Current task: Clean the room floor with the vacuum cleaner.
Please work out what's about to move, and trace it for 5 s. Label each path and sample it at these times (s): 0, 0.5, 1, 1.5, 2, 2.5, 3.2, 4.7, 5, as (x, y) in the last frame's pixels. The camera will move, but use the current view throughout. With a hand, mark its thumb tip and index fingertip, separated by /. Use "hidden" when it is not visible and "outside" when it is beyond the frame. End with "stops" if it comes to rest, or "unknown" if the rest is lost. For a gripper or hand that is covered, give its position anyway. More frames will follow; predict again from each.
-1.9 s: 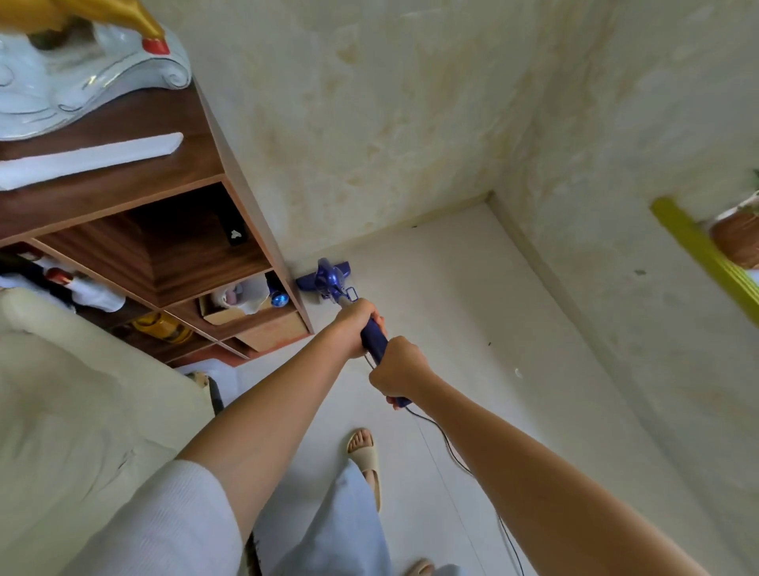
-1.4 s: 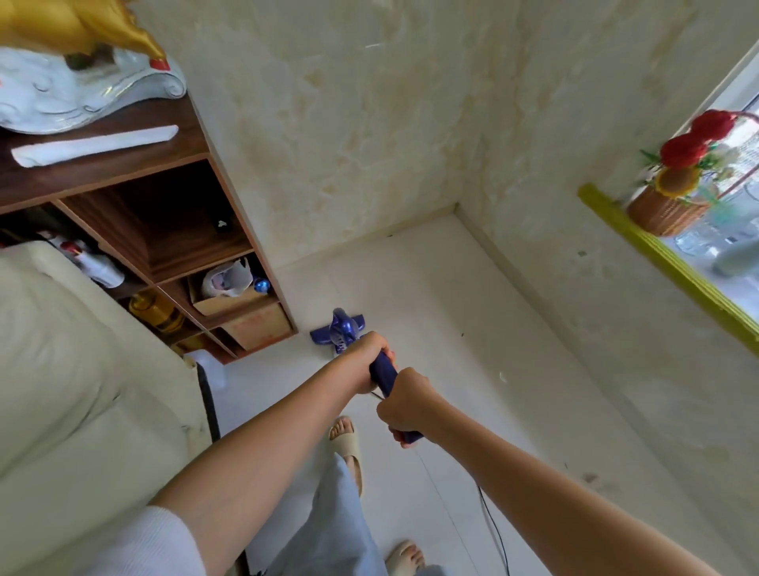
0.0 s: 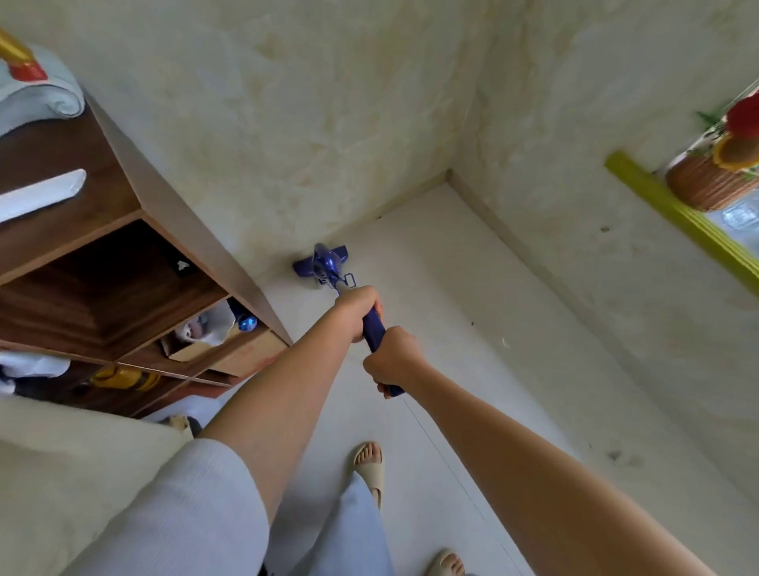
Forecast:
blue corded stick vacuum cleaner: (372, 327) (421, 344) (513, 510) outside (486, 456) (450, 322) (474, 360) (502, 438) (474, 337)
left hand: (377, 310)/(374, 306) (418, 327)/(418, 321) (511, 482)/(513, 487) outside (484, 429)/(498, 445) (457, 303)/(459, 307) (473, 341)/(482, 342) (506, 419)/(514, 422) (482, 330)/(486, 330)
right hand: (380, 364)/(379, 353) (438, 382)/(432, 370) outside/(528, 565) outside (488, 516)/(490, 498) (450, 358)/(452, 346) (478, 400)/(479, 384) (498, 495)/(500, 483) (465, 376)/(469, 360)

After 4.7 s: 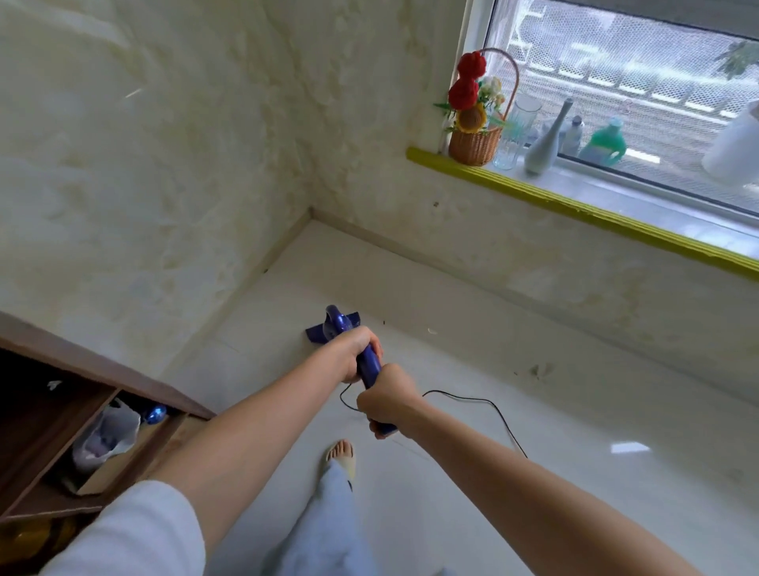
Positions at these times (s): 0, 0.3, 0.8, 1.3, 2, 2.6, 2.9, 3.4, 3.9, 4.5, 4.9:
blue corded stick vacuum cleaner: (368, 363) (328, 307) (321, 269) (315, 272) (372, 338) (394, 400) (367, 384) (338, 308) (319, 280) (332, 302) (392, 376)
left hand: (376, 354)/(376, 350) (338, 302)/(335, 298) (329, 264)/(327, 259) (320, 265)/(321, 262) (375, 330)/(379, 328) (402, 394)/(404, 395) (377, 372)/(377, 372) (350, 300)/(349, 297) (329, 272)/(331, 270) (342, 295)/(343, 292) (396, 363)/(393, 360)
right hand: (372, 401)/(370, 392) (326, 335)/(327, 324) (320, 288)/(321, 280) (312, 292)/(313, 282) (382, 366)/(381, 357) (399, 451)/(398, 446) (369, 428)/(363, 423) (331, 334)/(335, 322) (307, 302)/(314, 288) (327, 329)/(328, 317) (408, 410)/(403, 402)

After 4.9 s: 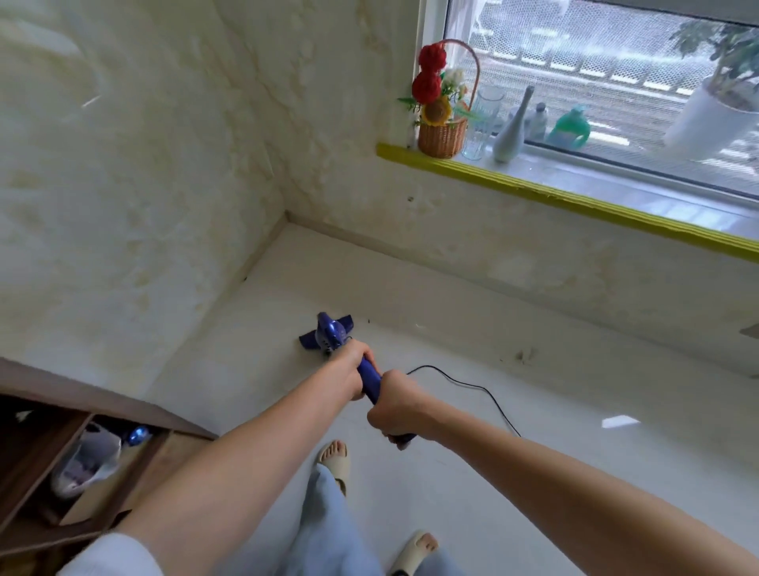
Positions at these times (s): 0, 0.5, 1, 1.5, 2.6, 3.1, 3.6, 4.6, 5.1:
blue corded stick vacuum cleaner: (369, 378) (400, 356) (331, 312) (335, 304) (417, 424) (309, 393) (294, 374) (507, 515) (429, 438)
left hand: (374, 364)/(370, 361) (396, 343)/(390, 344) (333, 301)/(332, 300) (332, 296)/(336, 293) (402, 405)/(396, 412) (305, 380)/(301, 378) (288, 363)/(288, 361) (506, 488)/(514, 495) (442, 420)/(442, 419)
right hand: (386, 411)/(381, 403) (424, 380)/(417, 379) (344, 335)/(339, 325) (348, 325)/(342, 320) (456, 449)/(450, 456) (331, 417)/(329, 413) (315, 396)/(313, 388) outside (433, 493)/(429, 470)

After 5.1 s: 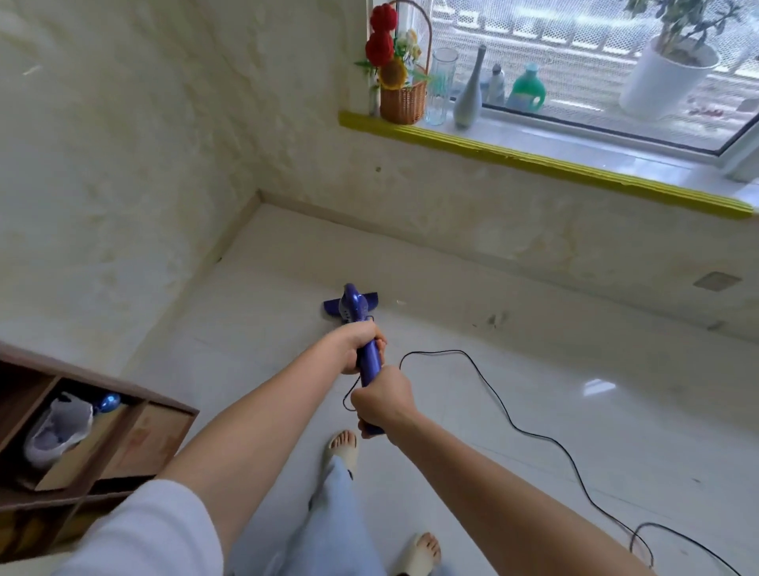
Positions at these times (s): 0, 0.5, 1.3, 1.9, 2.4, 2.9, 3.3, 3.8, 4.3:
blue corded stick vacuum cleaner: (368, 359) (344, 276) (388, 321) (422, 340) (385, 274) (364, 253) (364, 260) (386, 333) (328, 410)
left hand: (384, 347)/(381, 343) (350, 269)/(352, 264) (396, 317)/(397, 313) (433, 336)/(428, 332) (392, 271)/(390, 267) (370, 248)/(367, 243) (369, 254)/(367, 248) (394, 322)/(395, 320) (356, 406)/(351, 402)
right hand: (366, 401)/(366, 384) (343, 298)/(343, 290) (397, 352)/(396, 342) (438, 381)/(436, 374) (392, 299)/(390, 293) (369, 272)/(368, 269) (367, 280)/(366, 277) (389, 366)/(388, 355) (302, 463)/(306, 445)

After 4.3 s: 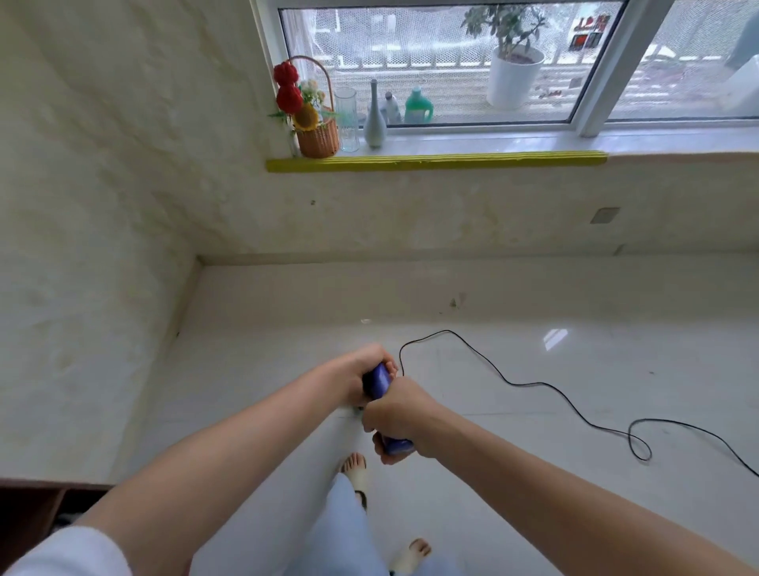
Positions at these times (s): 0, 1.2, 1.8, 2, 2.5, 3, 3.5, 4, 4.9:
blue corded stick vacuum cleaner: (377, 381) (346, 282) (351, 297) (356, 317) (360, 383) (342, 349) (346, 290) (371, 292) (422, 448)
left hand: (393, 376)/(391, 371) (356, 274)/(353, 269) (358, 288)/(357, 283) (366, 310)/(365, 305) (377, 378)/(373, 371) (364, 349)/(361, 341) (361, 288)/(360, 282) (383, 286)/(381, 282) (440, 440)/(440, 433)
right hand: (377, 423)/(374, 409) (340, 302)/(346, 292) (346, 318)/(350, 305) (355, 340)/(357, 329) (360, 422)/(355, 417) (326, 383)/(329, 370) (334, 311)/(343, 299) (363, 313)/(369, 303) (409, 500)/(410, 476)

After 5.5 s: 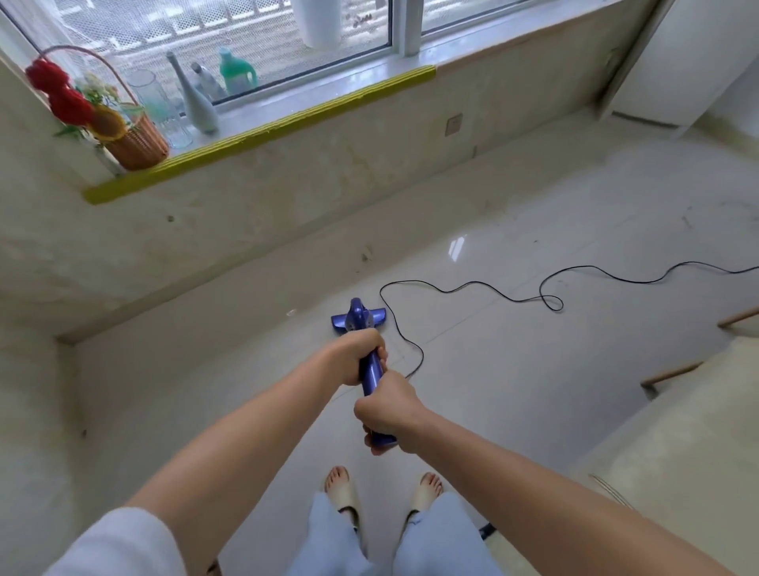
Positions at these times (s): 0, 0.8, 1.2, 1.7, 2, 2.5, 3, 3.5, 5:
blue corded stick vacuum cleaner: (370, 371) (384, 339) (370, 301) (328, 242) (330, 236) (355, 265) (390, 314) (354, 320) (356, 265)
left hand: (384, 355)/(384, 351) (390, 324)/(389, 320) (384, 294)/(384, 288) (340, 234)/(336, 230) (335, 227)/(334, 221) (362, 254)/(362, 253) (398, 308)/(397, 300) (372, 310)/(370, 305) (369, 258)/(367, 255)
right hand: (369, 413)/(367, 390) (389, 373)/(384, 353) (371, 335)/(369, 319) (328, 264)/(329, 253) (331, 255)/(332, 245) (358, 285)/(359, 276) (396, 348)/(393, 338) (349, 352)/(350, 336) (356, 289)/(360, 278)

